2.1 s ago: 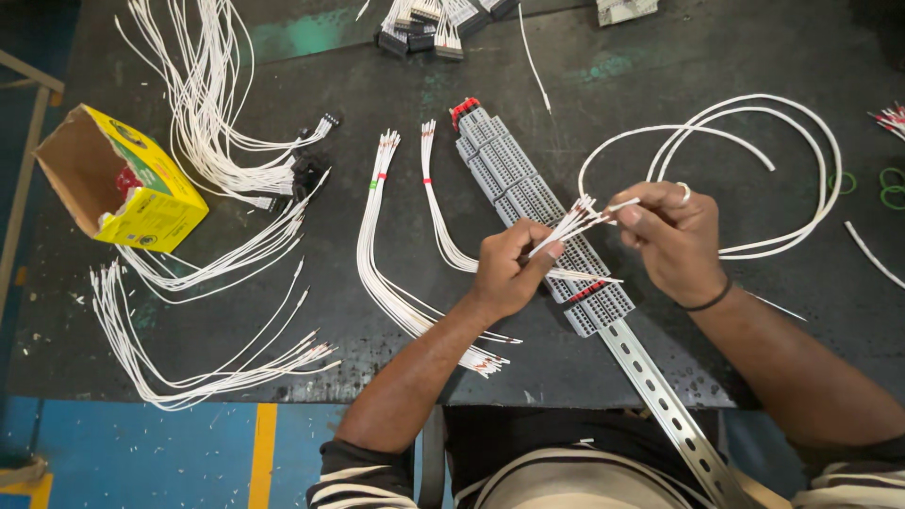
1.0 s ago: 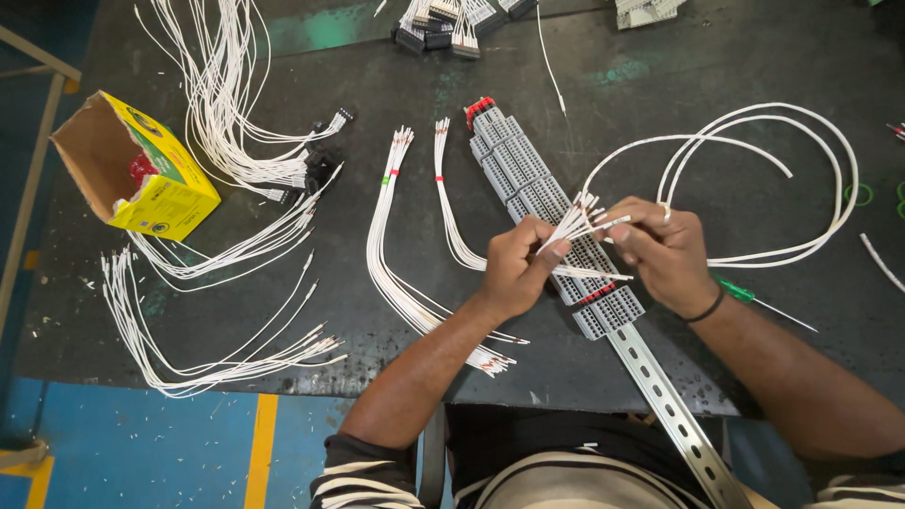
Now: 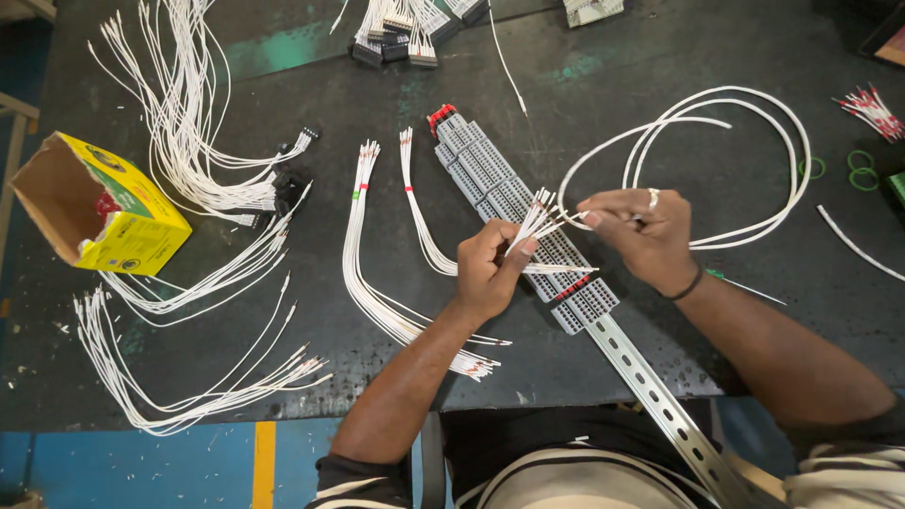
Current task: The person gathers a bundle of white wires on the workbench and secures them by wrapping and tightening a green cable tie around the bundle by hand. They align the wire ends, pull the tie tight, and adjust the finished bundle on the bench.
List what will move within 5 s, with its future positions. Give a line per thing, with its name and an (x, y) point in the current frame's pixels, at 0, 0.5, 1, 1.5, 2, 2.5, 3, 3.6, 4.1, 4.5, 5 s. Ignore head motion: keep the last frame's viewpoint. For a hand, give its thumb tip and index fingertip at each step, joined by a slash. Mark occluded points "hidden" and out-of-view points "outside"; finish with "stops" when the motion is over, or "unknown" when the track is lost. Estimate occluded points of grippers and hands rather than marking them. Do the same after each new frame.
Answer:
curved white sleeve tube: (605, 144) (591, 139) (590, 140) (589, 138) (592, 138) (593, 133) (588, 141) (580, 142) (576, 142) stops
right hand: (592, 214)/(589, 208) (610, 205)/(607, 194) (600, 215)/(609, 198) (579, 242)/(575, 233) (599, 234)/(567, 254) (611, 205)/(594, 185) (602, 216)/(596, 213) (616, 209)/(602, 205) (583, 233)/(571, 220) (575, 238)/(567, 232) (608, 208)/(599, 193)

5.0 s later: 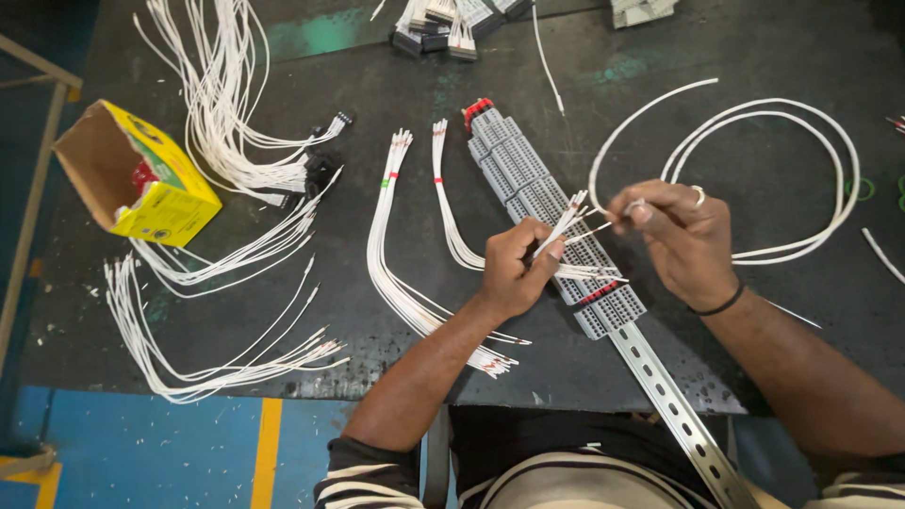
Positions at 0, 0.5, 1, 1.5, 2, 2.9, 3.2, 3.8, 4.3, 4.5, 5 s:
curved white sleeve tube: (608, 143) (592, 157) (600, 159) (596, 158) (597, 158) (600, 157) (599, 154) (599, 153) (602, 160) (601, 159) (605, 178)
left hand: (559, 244)/(550, 247) (560, 243)/(552, 245) (563, 244)/(554, 248) (567, 250)/(558, 252) (566, 248)/(557, 250) (567, 247)/(568, 242) (563, 246)/(565, 243) (562, 244)/(568, 241) (560, 237)/(562, 223) (562, 243)/(554, 240) (563, 244)/(553, 245)
right hand: (638, 215)/(631, 200) (634, 218)/(629, 203) (628, 221)/(640, 211) (601, 249)/(603, 241) (602, 257)/(594, 237) (612, 238)/(608, 233) (584, 258)/(579, 245) (584, 265)/(580, 251) (665, 228)/(638, 215) (645, 219)/(635, 196) (631, 231)/(631, 224)

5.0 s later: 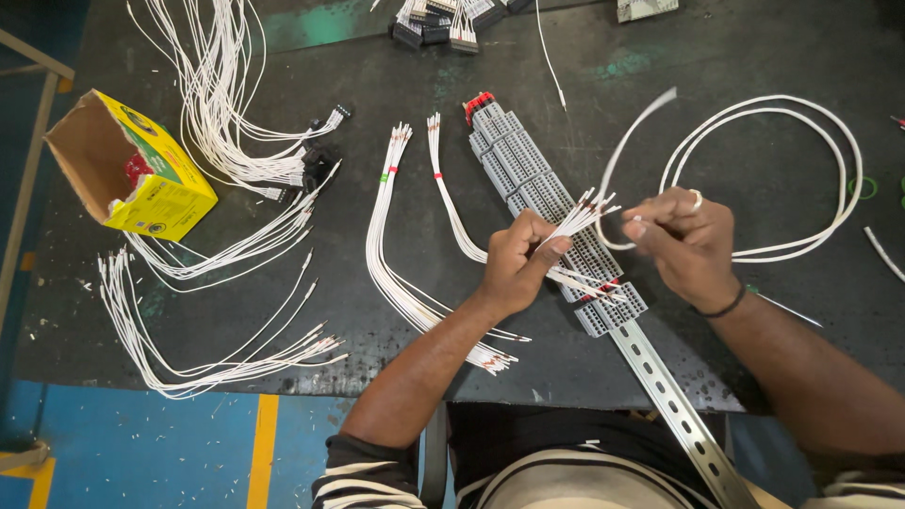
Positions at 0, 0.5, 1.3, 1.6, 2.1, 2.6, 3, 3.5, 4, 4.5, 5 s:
curved white sleeve tube: (607, 174) (601, 171) (596, 171) (595, 168) (598, 161) (624, 150) (586, 166) (582, 163) (587, 160) stops
right hand: (632, 228)/(632, 221) (647, 224)/(642, 210) (629, 223)/(627, 217) (627, 231)/(624, 218) (596, 250)/(596, 242) (635, 210)/(627, 195) (628, 217)/(631, 210) (641, 211)/(653, 192) (627, 225)/(642, 211) (593, 252)/(596, 237) (659, 211)/(642, 195)

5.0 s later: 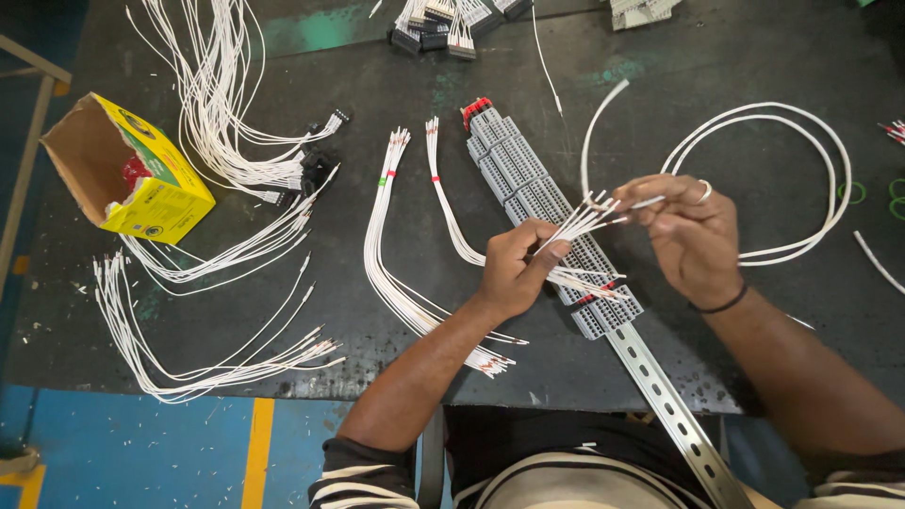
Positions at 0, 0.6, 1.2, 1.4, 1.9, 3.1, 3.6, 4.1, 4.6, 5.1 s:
curved white sleeve tube: (584, 158) (581, 161) (564, 180) (561, 179) (572, 174) (584, 163) (603, 150) (583, 199) (568, 191) (573, 185)
right hand: (654, 215)/(637, 199) (618, 224)/(611, 211) (643, 217)/(638, 207) (646, 220)/(639, 212) (628, 229)/(617, 223) (606, 245)/(595, 229) (625, 213)/(617, 203) (643, 204)/(643, 195) (647, 208)/(657, 200) (636, 221)/(646, 199)

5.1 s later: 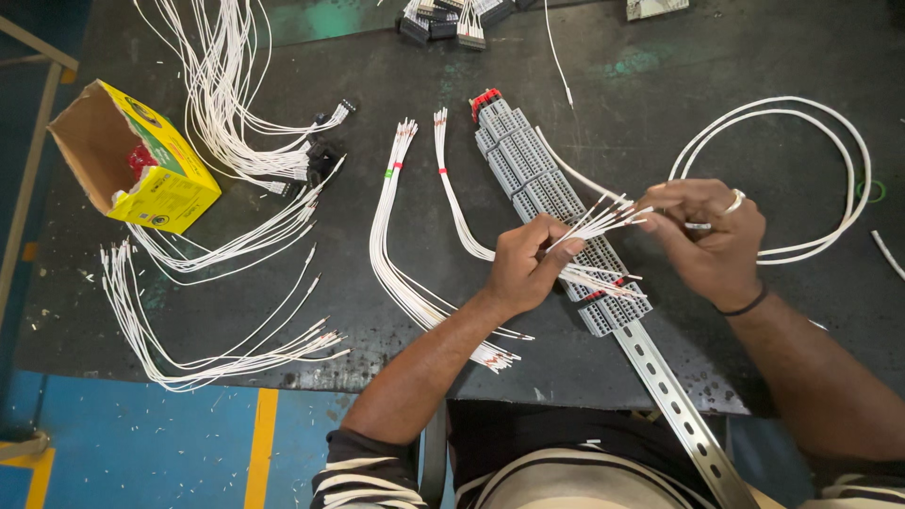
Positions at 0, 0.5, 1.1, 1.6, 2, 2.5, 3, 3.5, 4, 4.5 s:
curved white sleeve tube: (583, 180) (578, 184) (563, 179) (567, 176) (597, 179) (578, 199) (591, 175) (582, 189) (575, 189) (577, 176)
right hand: (646, 217)/(657, 194) (635, 221)/(643, 205) (620, 243)/(616, 228) (607, 262)/(593, 260) (677, 211)/(660, 201) (633, 237)/(630, 227) (636, 219)/(623, 204) (651, 203)/(649, 201) (655, 218)/(655, 208) (600, 246)/(597, 235)

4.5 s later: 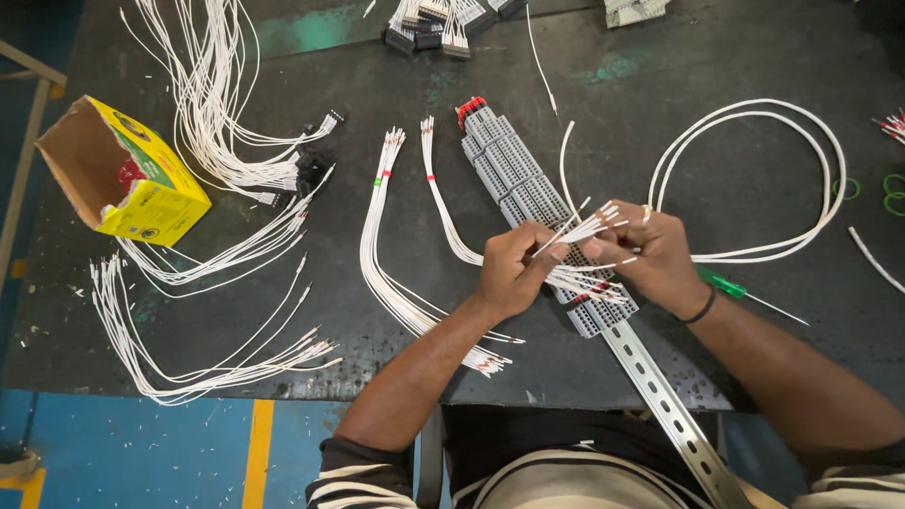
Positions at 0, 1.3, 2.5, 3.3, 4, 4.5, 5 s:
curved white sleeve tube: (564, 180) (570, 180) (595, 184) (578, 190) (596, 183) (603, 236) (572, 210)
right hand: (589, 248)/(585, 238) (642, 204)/(634, 190) (639, 216)/(647, 211) (600, 241)/(601, 235) (651, 202)/(644, 186) (626, 222)/(623, 215) (637, 218)/(628, 211)

